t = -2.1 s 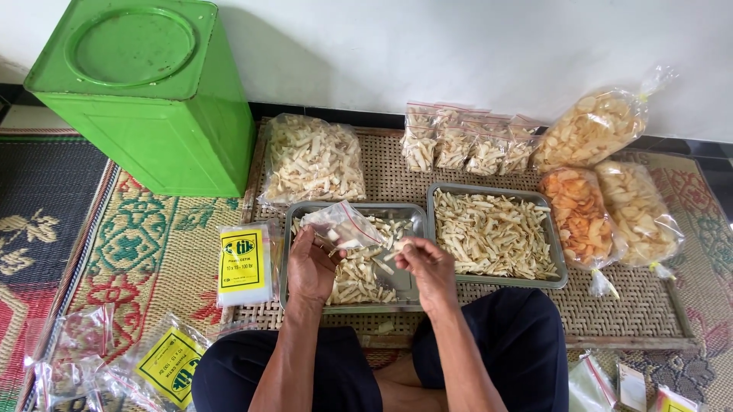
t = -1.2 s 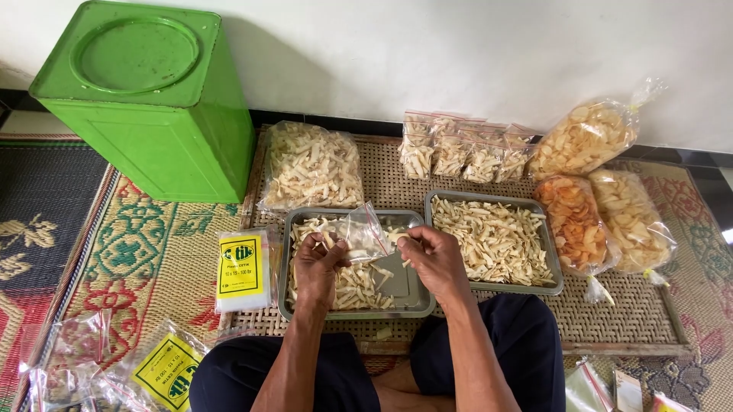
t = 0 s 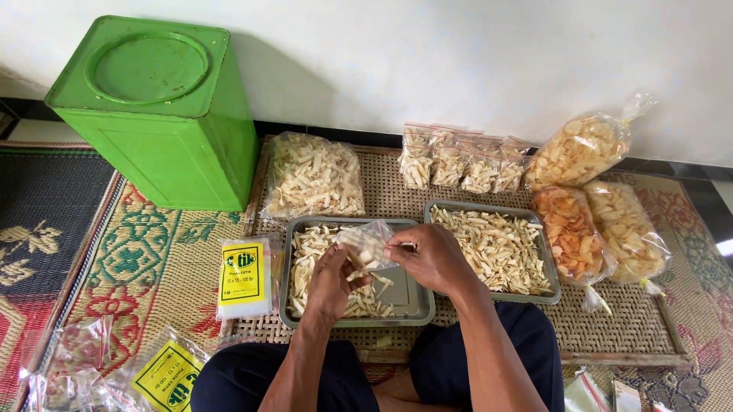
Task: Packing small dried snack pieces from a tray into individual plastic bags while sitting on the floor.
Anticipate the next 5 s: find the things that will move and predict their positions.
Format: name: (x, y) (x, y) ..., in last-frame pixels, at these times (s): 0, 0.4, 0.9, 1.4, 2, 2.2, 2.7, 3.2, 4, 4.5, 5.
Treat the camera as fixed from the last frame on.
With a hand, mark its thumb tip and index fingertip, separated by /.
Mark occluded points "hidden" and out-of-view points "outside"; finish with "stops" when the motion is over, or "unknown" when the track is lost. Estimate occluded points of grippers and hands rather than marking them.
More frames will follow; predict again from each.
small clear zip bag with red seal: (366, 245) (362, 253) (367, 253) (367, 253) (367, 250) (369, 250) (367, 241) (365, 237) (354, 242) (341, 249) (341, 252)
handful of pale snack sticks: hidden hidden hidden hidden hidden hidden hidden hidden hidden (376, 284) (405, 241)
left hand: (340, 246)/(351, 251) (329, 240)/(348, 247) (335, 243)/(351, 248) (338, 245)/(352, 248) (335, 245)/(346, 246) (336, 246)/(347, 246) (338, 249)/(346, 248) (341, 244)/(351, 250) (323, 251)/(328, 250) (315, 261)/(326, 257) (315, 262)/(325, 259)
right hand: (389, 248)/(390, 252) (392, 259)/(381, 266) (395, 255)/(385, 251) (393, 253)/(379, 236) (399, 244)/(395, 236) (397, 243)/(393, 235) (376, 256)/(382, 248) (381, 246)/(393, 256) (355, 304)/(374, 277) (376, 285)/(373, 286) (403, 250)/(402, 252)

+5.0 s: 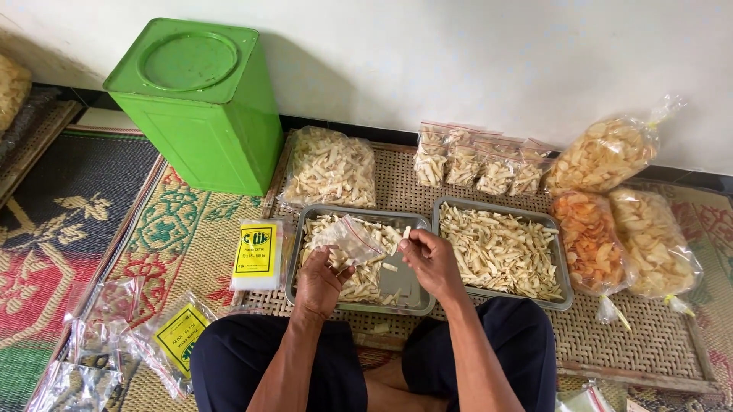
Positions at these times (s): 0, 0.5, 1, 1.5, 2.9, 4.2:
small clear zip bag with red seal: (347, 241) (355, 241) (360, 238) (357, 252) (367, 271) (371, 265)
handful of pale snack sticks: (405, 233) (393, 234) (390, 232) (386, 237) (377, 271) (384, 260)
left hand: (322, 248)/(332, 247) (328, 250)/(333, 250) (337, 253)/(329, 257) (348, 253)/(340, 243) (360, 267)/(355, 254) (360, 254)/(363, 258)
right hand: (402, 242)/(403, 244) (396, 238)/(396, 241) (388, 238)/(384, 239) (385, 242)/(383, 245) (382, 262)/(377, 265) (388, 267)/(385, 268)

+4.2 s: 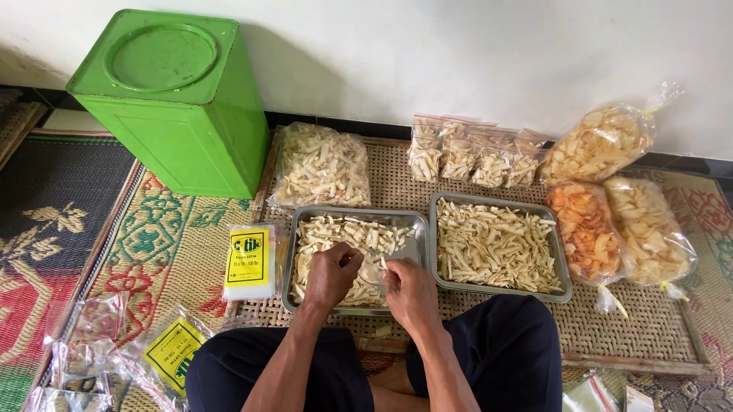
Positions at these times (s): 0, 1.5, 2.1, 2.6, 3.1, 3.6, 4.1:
small clear zip bag with red seal: (369, 270) (371, 266) (350, 223) (340, 215) (316, 208) (323, 213) (328, 221)
left hand: (357, 259)/(360, 263) (366, 262)/(367, 266) (326, 241)/(337, 239) (321, 221)/(327, 220) (303, 212)/(305, 216) (306, 219)/(310, 218) (309, 219)/(311, 223)
right hand: (386, 271)/(383, 272) (382, 279)/(382, 279) (364, 240)/(362, 229) (363, 226)/(372, 237) (372, 204)/(370, 199) (366, 290)/(363, 267) (380, 269)/(380, 268)

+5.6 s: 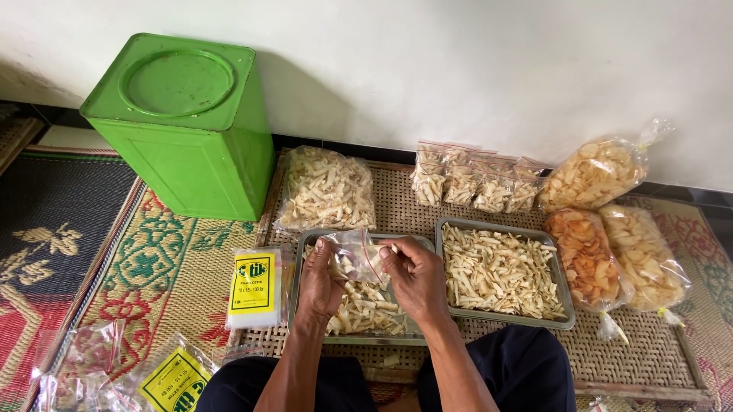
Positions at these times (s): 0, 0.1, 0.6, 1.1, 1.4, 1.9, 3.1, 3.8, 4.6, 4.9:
small clear zip bag with red seal: (356, 255) (356, 255) (354, 252) (358, 254) (360, 257) (362, 258) (354, 252) (336, 228) (338, 237) (338, 236)
handful of pale snack sticks: (391, 250) (391, 249) (396, 251) (389, 256) (385, 259) (382, 262) hidden hidden hidden hidden
left hand: (318, 239)/(334, 250) (318, 238)/(334, 249) (312, 240)/(330, 247) (322, 242)/(337, 250) (323, 243)/(334, 249) (333, 249)/(340, 252) (331, 245)/(340, 240) (320, 242)/(319, 245) (320, 249)/(320, 251) (320, 251)/(319, 252)
right hand: (385, 250)/(381, 246) (387, 249)/(382, 244) (399, 254)/(394, 256) (398, 252)/(395, 265) (392, 260)/(390, 270) (392, 259)/(381, 250) (380, 247)/(369, 244) (384, 293)/(378, 288) (352, 346)/(357, 353) (357, 349)/(363, 353)

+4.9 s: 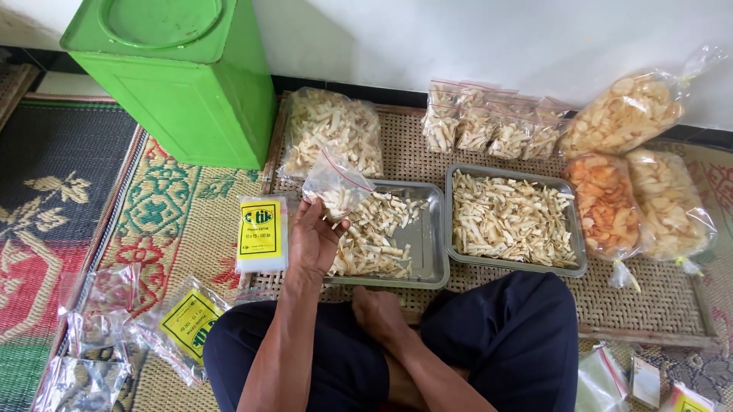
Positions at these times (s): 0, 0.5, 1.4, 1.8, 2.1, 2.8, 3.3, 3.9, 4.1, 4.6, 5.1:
small clear zip bag with red seal: (336, 185) (343, 188) (356, 195) (362, 198) (369, 199) (378, 200) (377, 201) (379, 208) (382, 218) (388, 210) (389, 210)
single pale snack piece: hidden hidden (405, 210) (387, 191) (389, 188) (396, 186) hidden hidden hidden hidden hidden
left hand: (316, 200)/(315, 201) (322, 199)/(323, 202) (340, 205)/(336, 200) (351, 205)/(345, 200) (355, 207)/(350, 199) (357, 211)/(354, 202) (349, 204)/(355, 199) (335, 196)/(365, 199) (347, 202)/(377, 204) (361, 209)/(368, 208) (415, 243)/(362, 182)
right hand: (356, 299)/(362, 303) (393, 309)/(397, 305) (407, 214)/(408, 211) (391, 198)/(384, 190) (399, 187)/(390, 188) (411, 187)/(402, 181) (405, 194)/(399, 187) (397, 198)/(393, 207) (395, 210)/(389, 216) (416, 196)/(403, 189) (405, 198)/(401, 203)

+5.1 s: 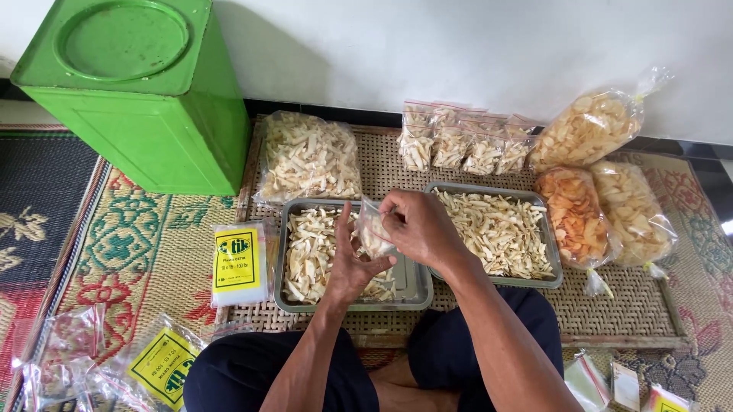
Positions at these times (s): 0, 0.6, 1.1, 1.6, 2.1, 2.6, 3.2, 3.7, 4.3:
small clear zip bag with red seal: (373, 230) (358, 236) (347, 233) (354, 239) (352, 235) (354, 239) (353, 239) (359, 239) (359, 245)
handful of pale snack sticks: hidden hidden hidden (381, 272) (404, 238) (380, 230) (377, 235) (374, 236) (371, 238)
left hand: (401, 261)/(345, 202) (384, 248)/(358, 226) (372, 243)/(349, 218) (382, 253)/(353, 219) (379, 251)/(351, 215) (376, 254)/(350, 222) (374, 251)/(349, 225) (376, 255)/(355, 235) (381, 257)/(360, 237)
right hand: (389, 217)/(385, 223) (398, 200)/(395, 207) (361, 289)/(364, 260) (378, 274)/(378, 267) (403, 244)/(401, 239) (384, 236)/(383, 241) (385, 236)/(376, 225) (380, 240)/(377, 240) (372, 246)/(375, 236)

